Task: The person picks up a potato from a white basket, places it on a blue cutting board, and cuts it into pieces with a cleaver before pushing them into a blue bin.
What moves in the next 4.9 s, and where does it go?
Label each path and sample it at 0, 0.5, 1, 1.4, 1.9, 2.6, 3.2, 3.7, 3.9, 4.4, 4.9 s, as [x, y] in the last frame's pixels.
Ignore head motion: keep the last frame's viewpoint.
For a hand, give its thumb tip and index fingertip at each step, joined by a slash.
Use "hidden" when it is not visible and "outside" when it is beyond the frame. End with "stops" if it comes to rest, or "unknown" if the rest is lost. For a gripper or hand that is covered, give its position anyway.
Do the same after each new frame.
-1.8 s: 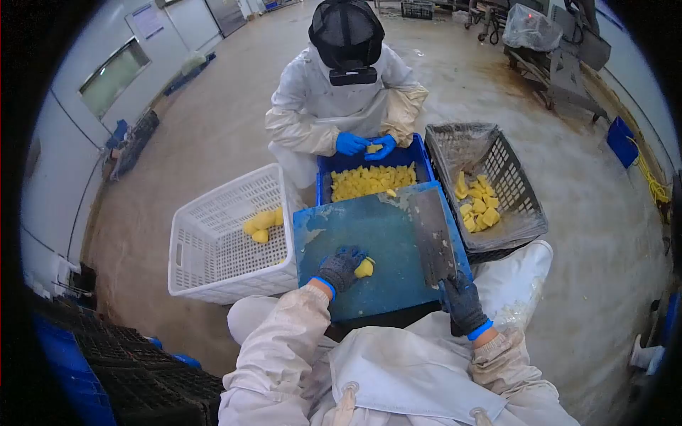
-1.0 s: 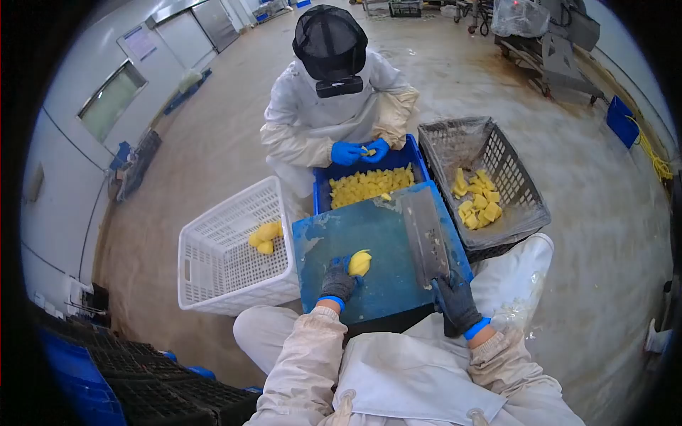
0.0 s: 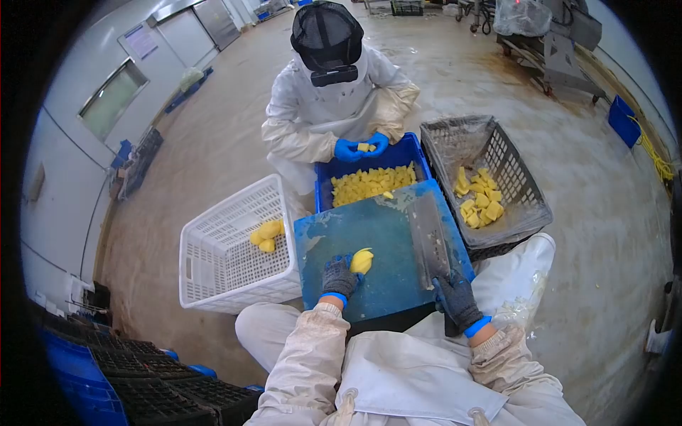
steel cleaver: [428, 239] [428, 240] [427, 241] [426, 241] [387, 260] [375, 266] [375, 266] [369, 265] [369, 268] [363, 274] [362, 273]
right hand: [435, 280]/[436, 280] [432, 282]/[435, 284] [432, 281]/[435, 288] [433, 282]/[435, 284] [409, 299]/[416, 290] [401, 301]/[407, 294] [399, 299]/[407, 292] [395, 302]/[403, 297] stops

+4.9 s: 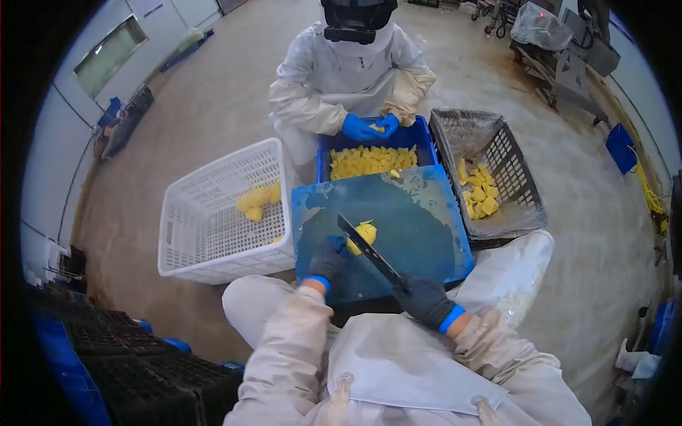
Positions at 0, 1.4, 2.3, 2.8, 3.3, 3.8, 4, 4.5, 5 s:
steel cleaver: [369, 250] [410, 206] [408, 201] [357, 217] [351, 223] [422, 198] [431, 211] [447, 199] [452, 199]
potato wedge: hidden [323, 180] [339, 210] [336, 213] [337, 212] [339, 213] [344, 195] [355, 155] hidden
left hand: [347, 247]/[343, 239] [299, 223]/[296, 217] [343, 212]/[327, 201] [338, 223]/[327, 211] [337, 221]/[328, 211] [345, 220]/[329, 203] [352, 215]/[341, 197] [359, 158]/[351, 148] [403, 158]/[402, 152]
right hand: [399, 288]/[404, 281] [444, 236]/[441, 227] [438, 237]/[438, 237] [390, 250]/[396, 249] [381, 255]/[387, 252] [449, 241]/[449, 238] [450, 253]/[450, 254] [459, 237]/[462, 241] [461, 235]/[461, 236]

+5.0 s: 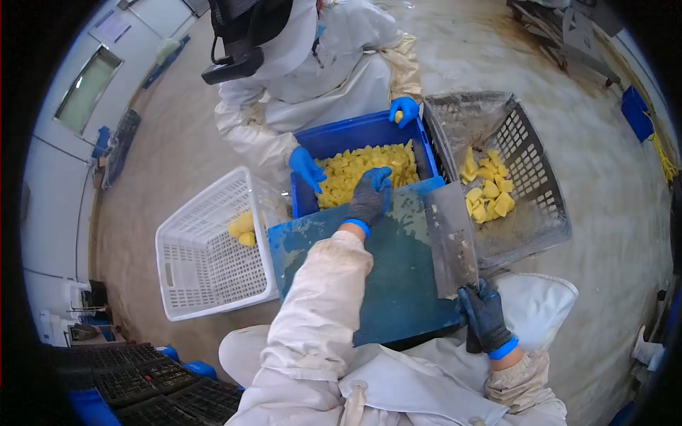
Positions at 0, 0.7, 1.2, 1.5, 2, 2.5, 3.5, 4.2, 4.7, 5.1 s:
steel cleaver: [452, 240] [408, 261] [415, 260] [422, 264] [422, 261] [429, 262] [523, 238] [514, 241] [509, 241] [504, 239]
left hand: [388, 179]/[388, 170] [226, 275]/[223, 263] outside [175, 81]/[185, 81] unknown
right hand: [461, 290]/[461, 289] [434, 310]/[438, 304] [440, 308]/[446, 308] [442, 310]/[449, 314] [444, 309]/[449, 311] [443, 309]/[453, 306] [502, 282]/[501, 284] [495, 284]/[495, 281] [494, 281]/[492, 280] [489, 278]/[488, 276]

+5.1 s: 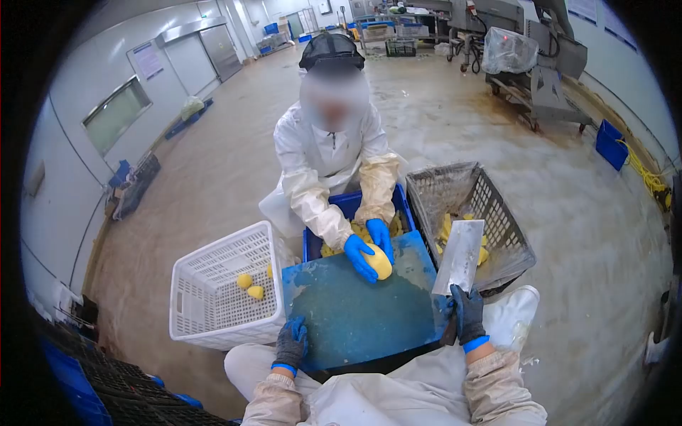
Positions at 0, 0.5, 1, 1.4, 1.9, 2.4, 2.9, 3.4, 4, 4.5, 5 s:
large peeled potato: [376, 261] [376, 261] [376, 261] [376, 261] [376, 261] [376, 261] [376, 261] [376, 261] [376, 261] [376, 261] [325, 294]
left hand: [304, 329]/[301, 319] [305, 329]/[304, 319] [304, 330]/[303, 320] [304, 330]/[303, 320] [305, 330]/[304, 320] [305, 330]/[303, 319] [305, 330]/[304, 319] [305, 330]/[304, 320] [306, 330]/[305, 319] [344, 298]/[334, 278] [382, 272]/[363, 252]

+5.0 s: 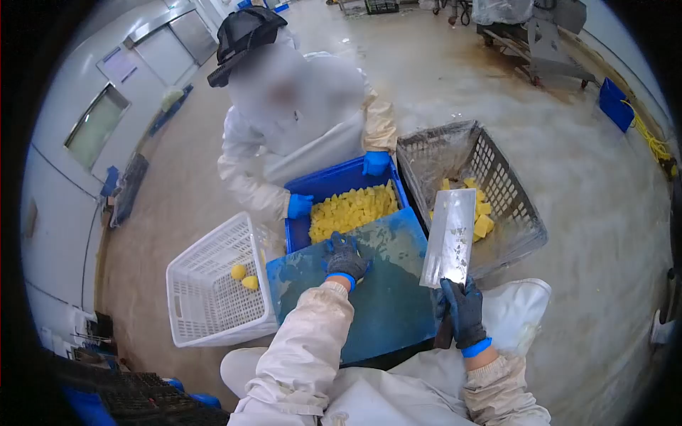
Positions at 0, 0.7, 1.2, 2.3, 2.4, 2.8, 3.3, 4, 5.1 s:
steel cleaver: [450, 237] [331, 317] [309, 330] [310, 326] [309, 328] [309, 332] [311, 329] [311, 325] [304, 327]
large peeled potato: [287, 337] [251, 362] [241, 354] [276, 323] [285, 322] [283, 323] [255, 331] [242, 333] [260, 331]
left hand: [371, 262]/[348, 238] [305, 325]/[283, 306] [291, 315]/[284, 304] [303, 312]/[304, 303] [308, 314]/[309, 305] [302, 316]/[309, 306] [290, 318]/[296, 308] [288, 317]/[293, 305] [296, 317]/[301, 308]
right hand: [444, 284]/[446, 285] [357, 353]/[365, 342] [339, 371]/[346, 362] stops

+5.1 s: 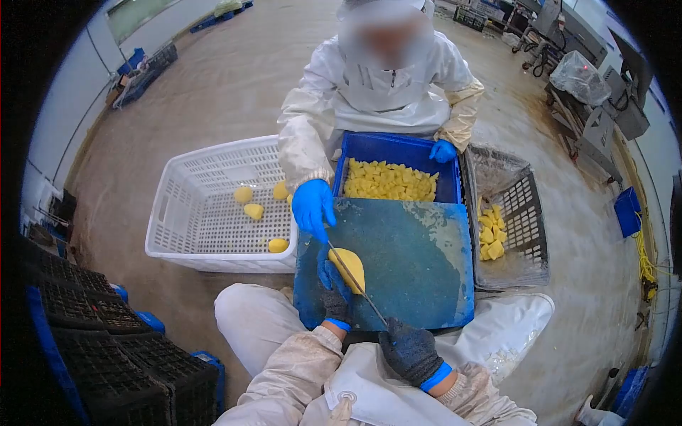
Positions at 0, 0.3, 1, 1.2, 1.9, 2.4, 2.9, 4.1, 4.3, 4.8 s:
steel cleaver: [354, 280] [364, 282] [374, 275] [373, 272] [355, 253] [362, 243] [358, 268] [356, 248] [340, 254] [357, 251]
large peeled potato: [347, 271] [348, 270] [353, 266] [355, 263] [357, 260] [352, 263] [345, 264] [337, 251] [342, 256] [353, 267]
left hand: [330, 266]/[332, 258] [332, 262]/[328, 250] [342, 256]/[332, 243] [345, 253]/[336, 241] [349, 252]/[336, 242] [341, 254]/[330, 241] [335, 257]/[329, 245] [302, 263]/[294, 254] [327, 264]/[321, 253] [343, 267]/[333, 252]
right hand: [384, 336]/[389, 325] [388, 339]/[393, 328] [396, 328]/[403, 316] [397, 326]/[405, 318] [384, 302]/[390, 293] [379, 294]/[388, 291] [382, 323]/[391, 314] [380, 304]/[390, 297] [361, 301]/[373, 294] [371, 288]/[383, 285]

